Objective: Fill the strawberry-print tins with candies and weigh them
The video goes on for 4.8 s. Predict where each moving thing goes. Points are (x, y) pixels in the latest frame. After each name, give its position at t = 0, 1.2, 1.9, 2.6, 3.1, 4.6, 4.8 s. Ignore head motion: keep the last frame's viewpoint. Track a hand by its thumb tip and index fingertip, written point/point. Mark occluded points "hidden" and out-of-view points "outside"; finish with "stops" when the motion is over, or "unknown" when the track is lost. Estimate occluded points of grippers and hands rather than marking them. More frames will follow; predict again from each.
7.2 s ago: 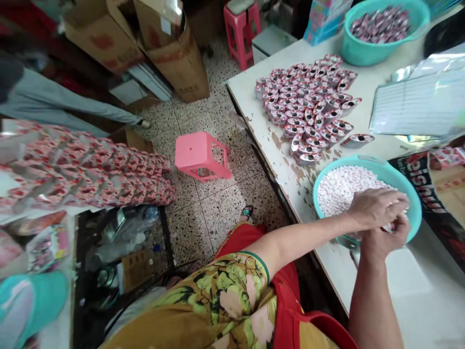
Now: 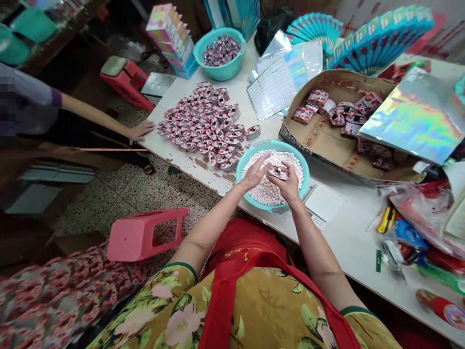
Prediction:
strawberry-print tin: (278, 173) (332, 205) (328, 203) (328, 203) (324, 196) (243, 125) (243, 125)
strawberry-print tin: (303, 115) (303, 115) (303, 115) (303, 115) (303, 115) (303, 125) (310, 165)
left hand: (271, 163)/(275, 151) (278, 174)/(272, 175) (280, 153)/(275, 162) (281, 160)/(275, 164) (306, 173)/(301, 175) (275, 167)/(276, 165) (282, 182)/(277, 179)
right hand: (269, 177)/(280, 162) (326, 201)/(338, 202) (347, 239)/(348, 241) (339, 230)/(343, 232) (319, 197)/(326, 193) (298, 123)/(307, 120) (301, 160)/(311, 155)

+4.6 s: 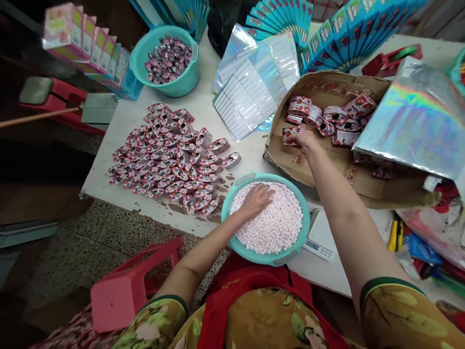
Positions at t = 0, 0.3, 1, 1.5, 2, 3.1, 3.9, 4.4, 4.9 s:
strawberry-print tin: (292, 137) (315, 204) (270, 230) (269, 220) (274, 224) (279, 229) (336, 237) stops
strawberry-print tin: hidden hidden hidden hidden hidden hidden (400, 183) (373, 195) (339, 210)
left hand: (270, 197)/(271, 192) (282, 214)/(276, 207) (270, 213)/(266, 216) (270, 201)/(263, 208) (282, 202)/(272, 209) (292, 208)/(280, 208) (278, 217)/(273, 214) (272, 205)/(270, 208) unknown
right hand: (287, 139)/(297, 131) (303, 205)/(313, 190) (262, 235)/(267, 225) (262, 228)/(267, 220) (266, 230)/(271, 219) (268, 234)/(275, 222) (382, 209)/(392, 206) unknown

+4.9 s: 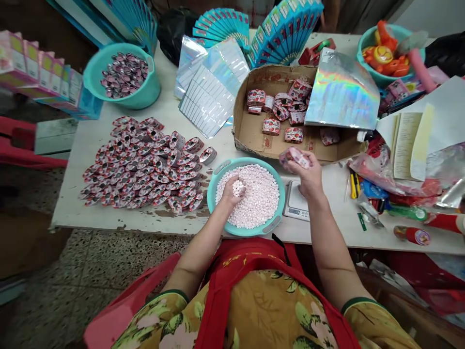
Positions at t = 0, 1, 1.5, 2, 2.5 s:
strawberry-print tin: (296, 160) (257, 180) (247, 183) (250, 194) (242, 200)
right hand: (287, 165)/(295, 156) (263, 188)/(266, 184) (246, 192)/(248, 175) (249, 203)/(253, 186) (236, 203)/(238, 194)

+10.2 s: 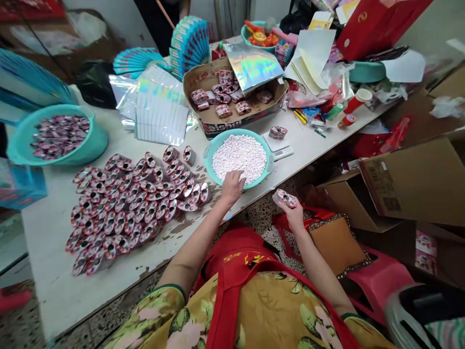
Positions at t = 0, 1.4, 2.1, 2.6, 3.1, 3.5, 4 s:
strawberry-print tin: (278, 133) (278, 133) (278, 133) (280, 134) (280, 130) (277, 133) (225, 198)
strawberry-print tin: (286, 199) (303, 139) (302, 135) (305, 134) (304, 133) (302, 133) (278, 137)
left hand: (244, 178)/(244, 173) (236, 150)/(239, 153) (259, 137)/(256, 141) (282, 133)/(279, 132) (277, 129)/(275, 131) (279, 136)/(280, 136) (231, 194)/(226, 201)
right hand: (278, 203)/(284, 197) (302, 142)/(300, 140) (300, 137)/(298, 136) (304, 135)/(302, 135) (303, 135)/(302, 135) (302, 136)/(301, 134) (279, 141)/(277, 134)

